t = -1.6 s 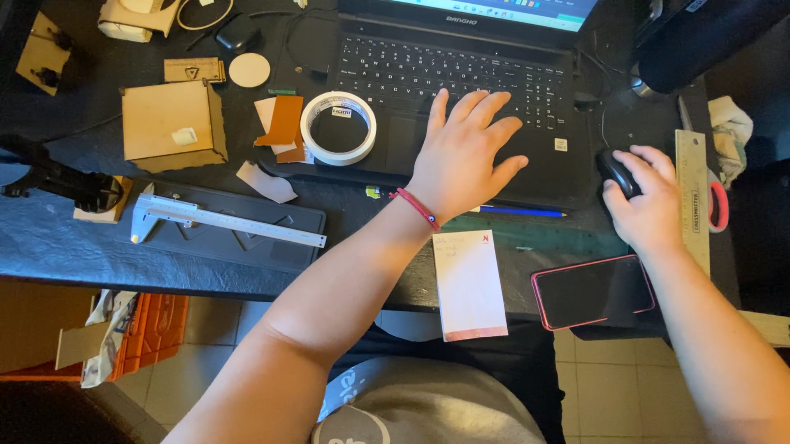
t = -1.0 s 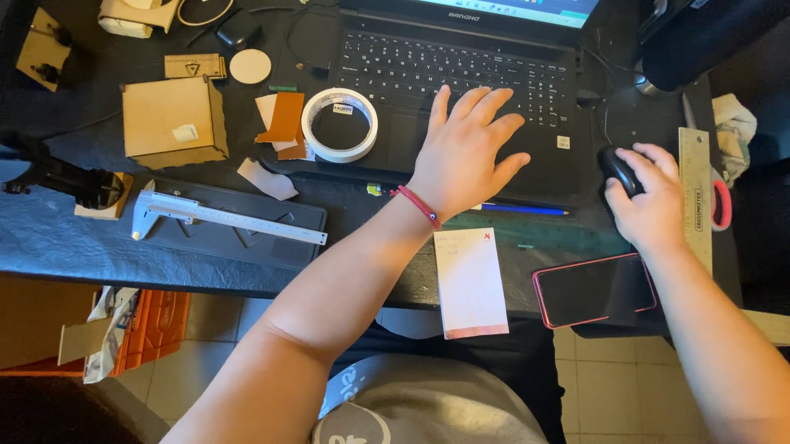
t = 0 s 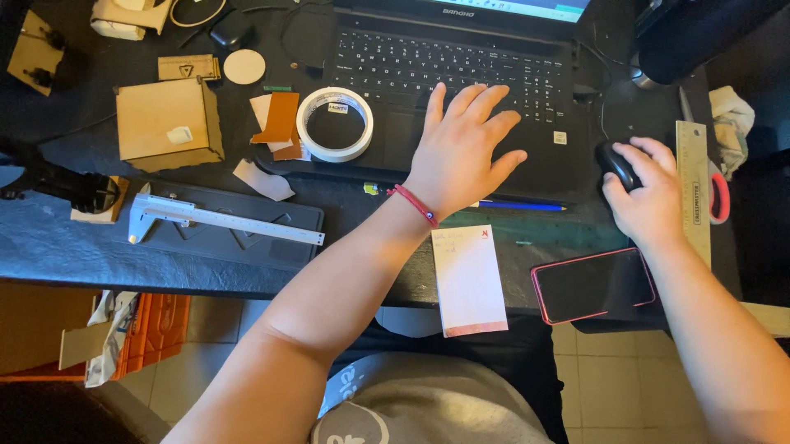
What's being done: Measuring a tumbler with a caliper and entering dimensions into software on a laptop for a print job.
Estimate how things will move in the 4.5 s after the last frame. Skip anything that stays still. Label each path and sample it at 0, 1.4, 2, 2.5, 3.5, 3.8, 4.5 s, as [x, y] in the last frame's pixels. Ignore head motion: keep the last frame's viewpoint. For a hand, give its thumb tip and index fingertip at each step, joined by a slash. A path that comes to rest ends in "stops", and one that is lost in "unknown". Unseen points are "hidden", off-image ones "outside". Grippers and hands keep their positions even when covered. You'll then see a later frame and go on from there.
right hand: [611, 177]/[614, 149] [610, 173]/[617, 147] [614, 176]/[621, 149] [614, 172]/[626, 146] [614, 173]/[630, 145] [615, 171]/[629, 144] [610, 172]/[642, 130]

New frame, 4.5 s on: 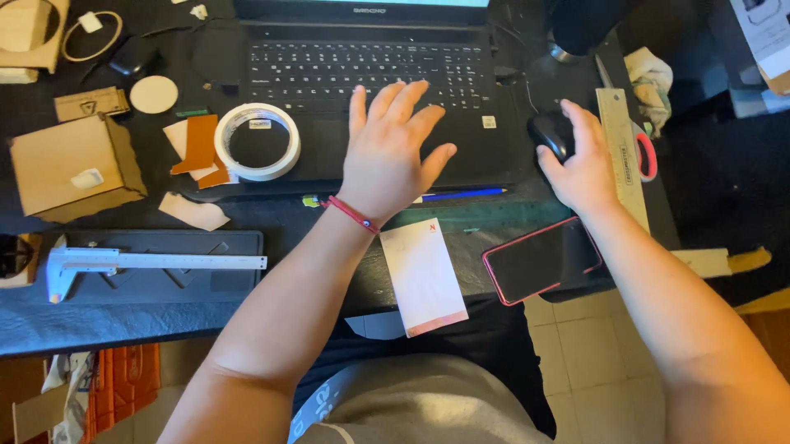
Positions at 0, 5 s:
left hand: [450, 146]/[438, 115] [115, 369]/outside

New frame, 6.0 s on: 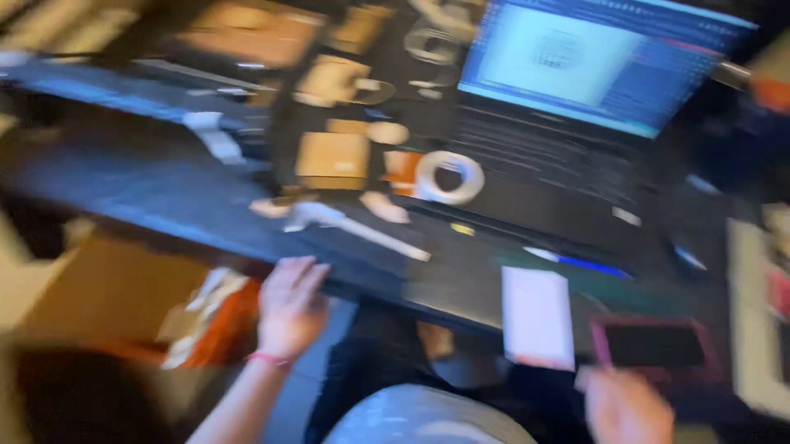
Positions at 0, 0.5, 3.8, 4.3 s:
black computer mouse: [685, 243] [701, 247] [687, 247] [689, 250]
left hand: [322, 293]/[326, 269] [332, 298]/[326, 267] [182, 185]/[185, 176] [184, 175]/[181, 164]
right hand: [638, 365]/[618, 360] [690, 251]/[697, 229] [673, 256]/[682, 232] [674, 259]/[682, 237]

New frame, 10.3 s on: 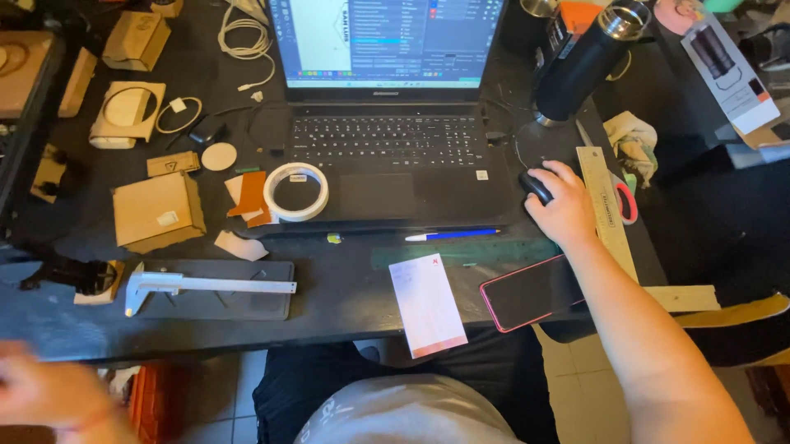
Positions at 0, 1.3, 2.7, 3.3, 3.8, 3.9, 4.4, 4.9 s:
white tape roll: [296, 191] [296, 191] [296, 191] [296, 191] [296, 191] [296, 191] [334, 283] [332, 283]
small white notepad with pink edge: [427, 305] [427, 305] [384, 296] [385, 283] stops
left hand: [7, 357]/[12, 350] [405, 292]/[406, 283] [386, 341]/[387, 325] [385, 329]/[384, 316] [315, 230]/[306, 201] [300, 220]/[302, 201] [332, 312]/[337, 310] [329, 199]/[296, 148]

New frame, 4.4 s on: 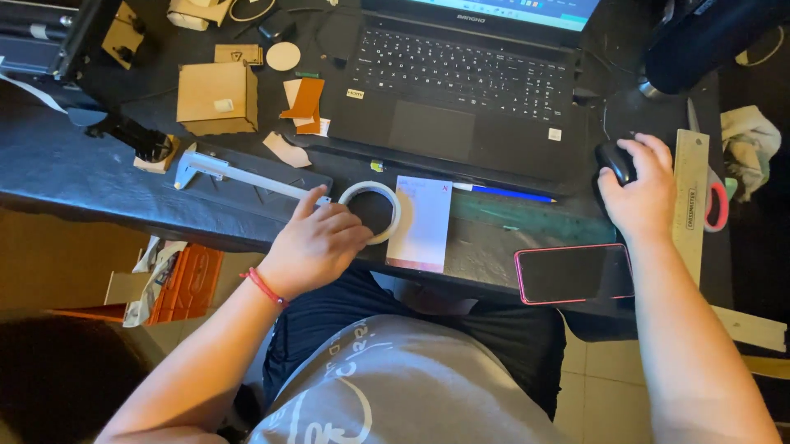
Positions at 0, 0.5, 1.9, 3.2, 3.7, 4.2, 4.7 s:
left hand: [361, 238]/[366, 237] [385, 125]/[363, 60] [405, 60]/[384, 18] [397, 101]/[401, 67] stops

